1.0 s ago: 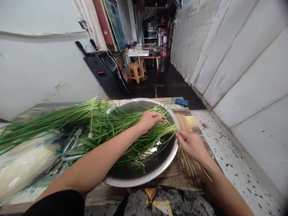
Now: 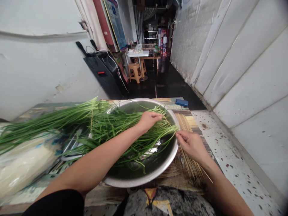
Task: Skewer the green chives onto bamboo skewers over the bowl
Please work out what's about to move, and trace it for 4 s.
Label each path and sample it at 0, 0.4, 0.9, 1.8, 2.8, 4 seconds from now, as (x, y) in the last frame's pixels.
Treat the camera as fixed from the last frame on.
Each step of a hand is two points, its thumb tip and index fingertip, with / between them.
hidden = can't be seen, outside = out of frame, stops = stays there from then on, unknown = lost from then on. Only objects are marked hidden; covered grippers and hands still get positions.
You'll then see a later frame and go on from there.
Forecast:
bamboo skewer threaded with green chives: (175, 133) (175, 132) (175, 132) (175, 132) (175, 133) (179, 139)
left hand: (162, 118)/(163, 116) (162, 118)/(164, 117) (162, 117)/(163, 116) (162, 118)/(164, 117) (163, 118)/(164, 116) (162, 132)/(160, 130)
right hand: (177, 135)/(175, 140) (177, 134)/(175, 140) (177, 134)/(175, 140) (177, 135)/(175, 140) (177, 135)/(175, 141) (183, 142)/(180, 147)

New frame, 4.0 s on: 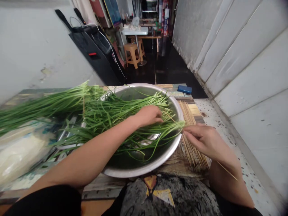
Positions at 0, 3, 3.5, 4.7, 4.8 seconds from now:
bamboo skewer threaded with green chives: (182, 128) (182, 108) (181, 112) stops
right hand: (186, 132)/(183, 136) (183, 114)/(179, 110) (182, 116)/(176, 113) stops

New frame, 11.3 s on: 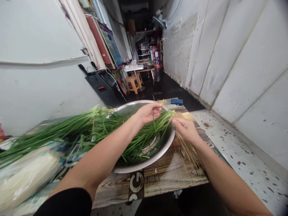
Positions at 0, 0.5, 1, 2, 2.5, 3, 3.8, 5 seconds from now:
bamboo skewer threaded with green chives: (172, 117) (173, 116) (187, 108) (171, 126) (177, 151) (170, 139) stops
large steel bowl: (138, 136) (138, 136) (138, 136) (139, 136) (137, 157) (131, 161) stops
single green chive stalk: (153, 112) (160, 114) hidden hidden hidden hidden hidden hidden
left hand: (163, 106)/(161, 107) (166, 115)/(168, 115) (169, 130)/(173, 124) (158, 130)/(158, 127) (155, 148)/(157, 149) (155, 128)/(156, 128) (155, 125)/(157, 123) (156, 126)/(158, 128)
right hand: (173, 121)/(168, 121) (174, 119)/(170, 121) (187, 113)/(183, 109) (172, 127)/(172, 132) (178, 155)/(180, 164) (171, 144)/(171, 148) (171, 142)/(174, 153) (172, 142)/(173, 153)

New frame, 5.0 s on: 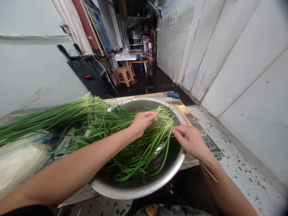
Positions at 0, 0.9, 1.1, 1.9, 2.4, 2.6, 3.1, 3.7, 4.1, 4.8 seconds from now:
single green chive stalk: (148, 122) (147, 122) (147, 122) (148, 122) (156, 128) hidden hidden hidden hidden hidden
left hand: (158, 115)/(159, 117) (158, 115)/(159, 117) (158, 115)/(158, 118) (158, 116)/(159, 115) (165, 125)/(168, 122) (155, 113)/(159, 111) (155, 116)/(157, 116) (157, 114)/(159, 114) (158, 113)/(159, 113) (157, 112)/(159, 110)

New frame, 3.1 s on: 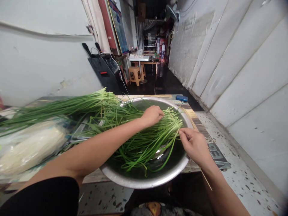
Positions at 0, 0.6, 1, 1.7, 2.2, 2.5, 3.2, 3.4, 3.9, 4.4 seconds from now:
single green chive stalk: (158, 117) (157, 117) (158, 117) (158, 116) (158, 117) (158, 116) (158, 117) (158, 117) (163, 123) hidden
left hand: (163, 116)/(164, 117) (165, 114)/(166, 115) (166, 114)/(167, 114) (165, 113)/(167, 111) (166, 114)/(168, 112) (165, 114)/(167, 112) (165, 114)/(167, 112) (166, 114)/(168, 112) (171, 122)/(173, 120) (160, 114)/(161, 113)

